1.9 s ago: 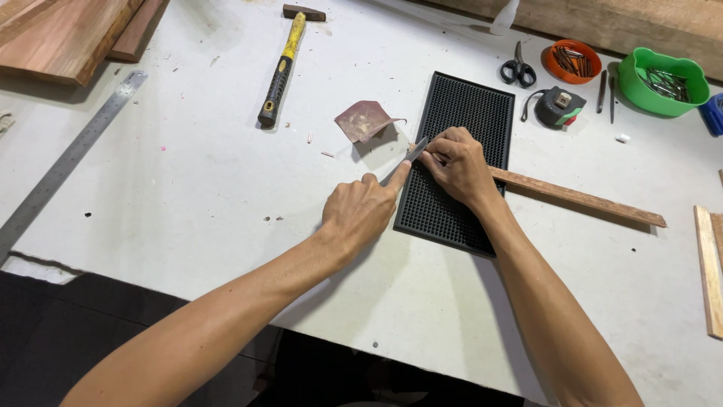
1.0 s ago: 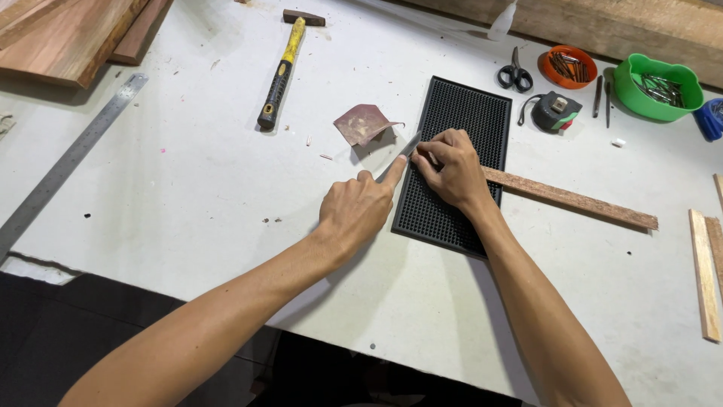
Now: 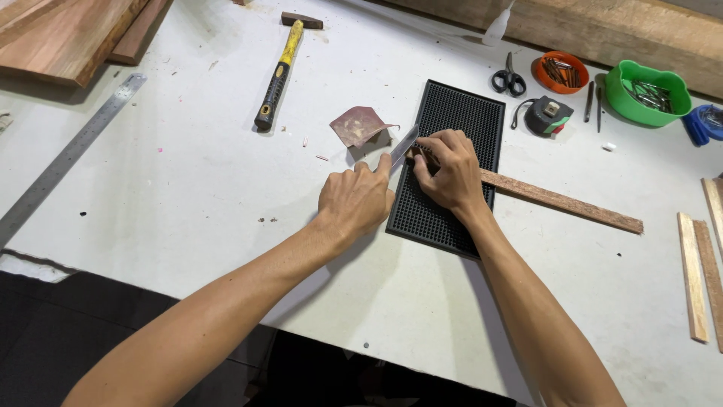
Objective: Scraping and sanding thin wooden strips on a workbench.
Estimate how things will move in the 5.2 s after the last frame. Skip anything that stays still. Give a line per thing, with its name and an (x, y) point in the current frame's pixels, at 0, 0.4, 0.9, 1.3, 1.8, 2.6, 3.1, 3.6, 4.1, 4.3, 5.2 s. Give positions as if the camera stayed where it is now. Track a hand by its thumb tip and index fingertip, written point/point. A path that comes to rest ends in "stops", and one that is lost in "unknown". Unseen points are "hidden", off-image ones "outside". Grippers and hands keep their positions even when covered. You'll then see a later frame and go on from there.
knife with black and green handle: (375, 175) (347, 159) (263, 166) (269, 180) stops
thin wooden strip: (521, 190) (510, 186) (510, 186) (510, 186) (522, 190) (544, 176) (459, 170) (447, 162) (447, 164) (448, 166) (450, 158)
left hand: (379, 188)/(382, 152) (345, 182)/(354, 149) (267, 175)/(271, 153) (293, 182)/(277, 156) (433, 199)/(433, 173) (480, 188)/(480, 164) (461, 204)/(446, 199) (460, 192)/(450, 188) (461, 196)/(443, 181) (462, 206)/(444, 183) (366, 135)/(352, 123)
right hand: (419, 157)/(422, 144) (391, 159)/(384, 129) (294, 170)/(293, 134) (312, 176)/(309, 138) (476, 190)/(479, 161) (537, 182)/(534, 171) (477, 165)/(481, 154) (462, 169)/(464, 147) (459, 176)/(461, 150) (458, 177)/(462, 152) (381, 133)/(371, 108)

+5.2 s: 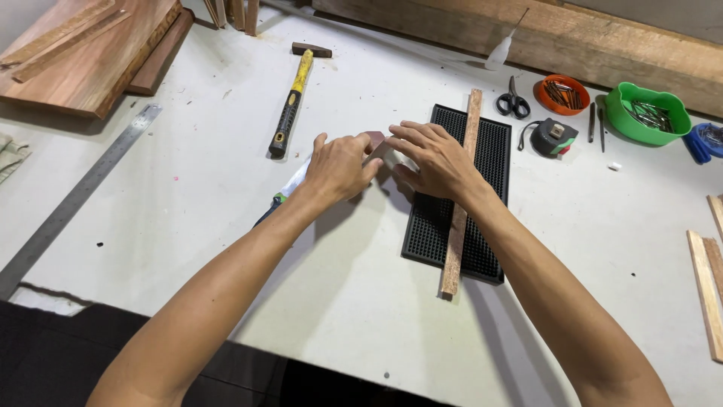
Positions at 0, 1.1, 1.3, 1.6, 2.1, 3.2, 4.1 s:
thin wooden strip: (464, 183) (464, 183) (464, 183) (464, 183) (458, 192) (457, 197) (459, 200)
piece of reddish-brown sandpaper: (377, 148) (430, 138) (450, 184) (453, 224) (460, 203) (465, 187) (470, 192)
left hand: (382, 169)/(368, 157) (431, 143)/(436, 140) (456, 183)/(462, 177) (455, 241)/(454, 228) (475, 205)/(464, 200) (480, 185)/(469, 185) (482, 187)/(473, 186)
right hand: (397, 166)/(387, 141) (440, 155)/(436, 153) (475, 199)/(484, 197) (474, 290)/(476, 249) (472, 253)/(478, 207) (470, 241)/(483, 192) (476, 241)/(487, 195)

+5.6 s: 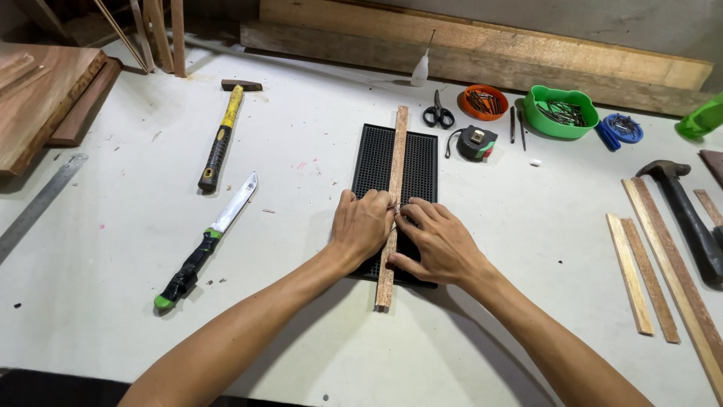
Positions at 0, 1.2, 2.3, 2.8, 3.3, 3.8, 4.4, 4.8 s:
piece of reddish-brown sandpaper: (392, 207) (399, 131) (395, 192) (399, 121) (397, 129) (397, 207) (400, 189) (399, 133)
left hand: (393, 209)/(385, 214) (400, 131)/(392, 135) (396, 192)/(387, 196) (398, 121)/(391, 126) (398, 128)/(390, 129) (397, 205)/(389, 210) (401, 190)/(393, 193) (400, 132)/(393, 134)
right hand: (389, 259)/(403, 218) (391, 170)/(406, 139) (391, 241)/(409, 201) (392, 160)/(408, 128) (389, 168)/(406, 137) (389, 261)/(408, 214) (392, 239)/(410, 198) (388, 173)/(408, 141)

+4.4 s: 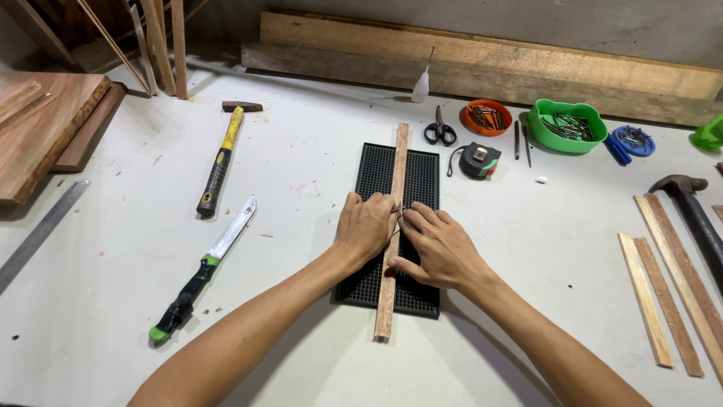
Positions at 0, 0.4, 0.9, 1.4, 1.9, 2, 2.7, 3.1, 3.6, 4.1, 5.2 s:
piece of reddish-brown sandpaper: (396, 211) (396, 154) (398, 138) (393, 196) (402, 228) (402, 252) (397, 243) (396, 261) (398, 235) (399, 238) (398, 165)
left hand: (398, 212)/(390, 215) (397, 153)/(390, 155) (400, 135)/(391, 139) (394, 192)/(386, 196) (391, 224)/(394, 222) (396, 254)/(401, 246) (386, 250)/(396, 237) (378, 265)/(393, 254) (385, 241)/(393, 224) (386, 236)/(394, 229) (386, 162)/(393, 161)
right hand: (389, 262)/(407, 220) (385, 195)/(405, 162) (397, 172)/(408, 146) (394, 235)/(405, 202) (415, 264)/(417, 218) (412, 274)/(407, 231) (399, 270)/(408, 222) (394, 294)/(406, 242) (396, 266)/(405, 215) (395, 267)/(406, 218) (396, 187)/(404, 148)

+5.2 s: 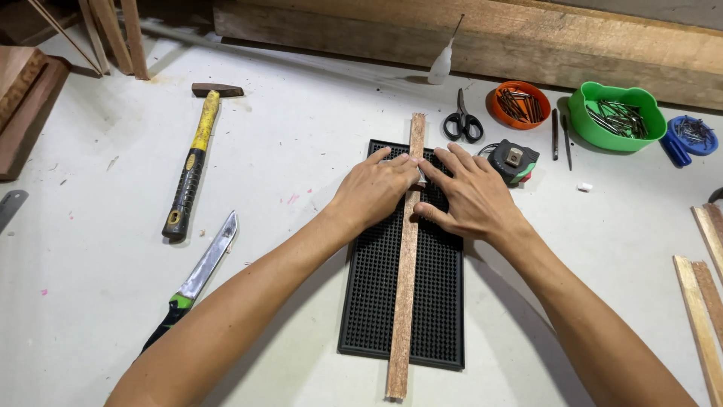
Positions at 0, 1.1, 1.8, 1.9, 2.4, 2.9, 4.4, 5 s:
thin wooden strip: (409, 240) (412, 260) (408, 240) (407, 238) (407, 244) (411, 270) (408, 259) (414, 264)
piece of reddish-brown sandpaper: (418, 180) (414, 293) (422, 169) (423, 161) (419, 193) (411, 306) (413, 231) (415, 328)
left hand: (404, 177)/(411, 174) (401, 302)/(399, 294) (410, 174)/(415, 167) (411, 162)/(415, 155) (411, 198)/(409, 196) (395, 314)/(400, 304) (404, 237)/(402, 235) (407, 340)/(398, 337)
right hand: (415, 209)/(425, 159) (415, 348)/(429, 276) (415, 208)/(432, 156) (412, 206)/(432, 147) (412, 225)/(428, 184) (407, 361)/(418, 291) (401, 285)/(420, 223) (407, 387)/(426, 311)

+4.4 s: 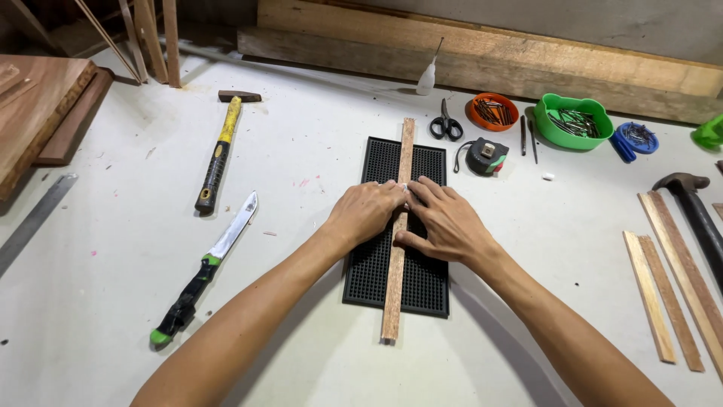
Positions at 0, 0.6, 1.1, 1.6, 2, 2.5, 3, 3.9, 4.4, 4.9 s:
thin wooden strip: (401, 219) (405, 218) (413, 233) (406, 226) (407, 222) (404, 219) (402, 226) (406, 225) (406, 227) (401, 219)
piece of reddish-brown sandpaper: (404, 196) (407, 270) (397, 263) (396, 257) (395, 275) (395, 253) (395, 251) (398, 265) (400, 251) (396, 240)
left hand: (397, 200)/(396, 200) (401, 279)/(393, 278) (389, 250)/(393, 245) (405, 264)/(387, 256) (405, 289)/(390, 280) (397, 247)/(386, 244) (397, 253)/(387, 248) (403, 266)/(393, 256) (403, 250)/(394, 241) (400, 242)/(391, 237)
right hand: (395, 239)/(411, 191) (401, 322)/(416, 262) (418, 333)/(420, 262) (401, 339)/(410, 246) (410, 312)/(409, 241) (403, 308)/(411, 251) (402, 313)/(408, 257) (410, 332)/(413, 272) (405, 314)/(414, 254) (403, 304)/(409, 244)

